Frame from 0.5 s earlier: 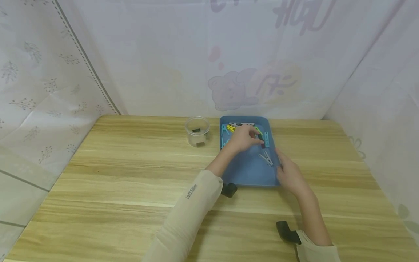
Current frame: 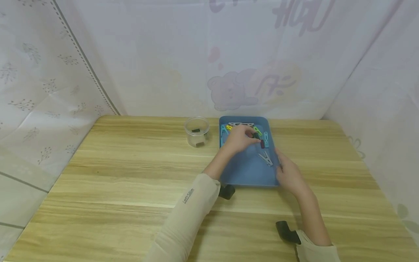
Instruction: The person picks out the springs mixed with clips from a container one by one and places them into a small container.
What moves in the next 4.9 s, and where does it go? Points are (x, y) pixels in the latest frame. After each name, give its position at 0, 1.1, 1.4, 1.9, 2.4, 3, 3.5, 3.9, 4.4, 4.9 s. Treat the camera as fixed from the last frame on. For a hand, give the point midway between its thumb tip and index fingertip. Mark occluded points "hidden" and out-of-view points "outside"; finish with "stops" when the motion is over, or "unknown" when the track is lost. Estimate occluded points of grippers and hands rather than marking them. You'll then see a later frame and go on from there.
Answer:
dark green spring: (256, 135) (247, 133) (243, 133) (240, 135) (237, 135) (230, 130) (227, 127) (223, 125) (217, 123) (211, 122)
left hand: (266, 137) (256, 134) (252, 133) (249, 135) (246, 135) (239, 130) (235, 128) (232, 126) (226, 124) (221, 123)

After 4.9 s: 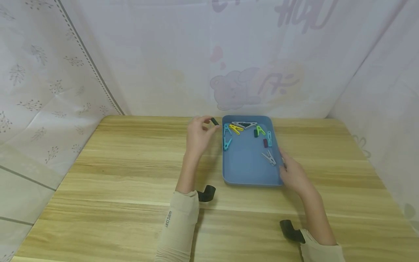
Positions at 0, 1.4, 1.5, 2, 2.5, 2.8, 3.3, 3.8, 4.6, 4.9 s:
dark green spring: (214, 122) (201, 120) (201, 120) (199, 121) (200, 123) (200, 123) hidden hidden hidden hidden
left hand: (224, 122) (209, 121) (209, 121) (208, 123) (209, 124) (209, 125) (208, 123) (209, 122) (221, 121) (227, 122)

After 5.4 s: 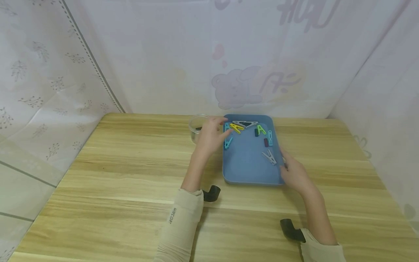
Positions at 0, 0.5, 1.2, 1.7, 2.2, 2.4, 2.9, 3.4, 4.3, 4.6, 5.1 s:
left hand: (238, 125) (242, 127) (252, 126) (259, 129) (266, 132) (267, 133) (271, 135) (274, 138) (274, 141) stops

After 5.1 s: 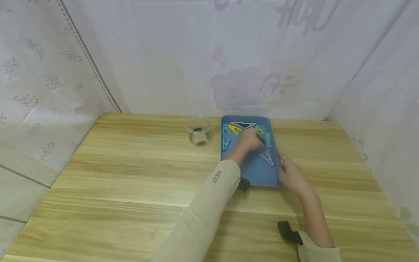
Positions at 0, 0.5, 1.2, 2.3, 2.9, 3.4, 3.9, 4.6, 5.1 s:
dark red spring: (263, 142) (263, 140) (263, 137) (262, 134) (261, 132) (257, 128) (252, 126) (245, 122) (239, 119)
left hand: (273, 145) (273, 144) (273, 141) (272, 136) (270, 133) (268, 131) (262, 127) (256, 125) (250, 124)

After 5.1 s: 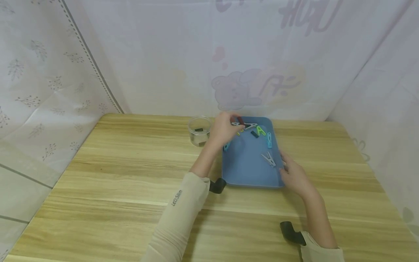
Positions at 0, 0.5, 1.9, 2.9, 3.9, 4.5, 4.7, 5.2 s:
dark red spring: (240, 120) (235, 119) (216, 118) (205, 118) (199, 121) (201, 123) (201, 123) hidden
left hand: (252, 125) (246, 123) (227, 121) (216, 122) (209, 124) (211, 127) (210, 126) (208, 122)

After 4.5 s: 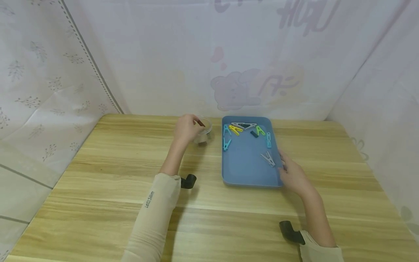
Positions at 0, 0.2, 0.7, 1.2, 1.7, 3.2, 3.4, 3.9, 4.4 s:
left hand: (210, 127) (210, 126) (207, 122) (211, 119) (219, 119) (246, 122) (249, 123) (255, 125) (259, 126)

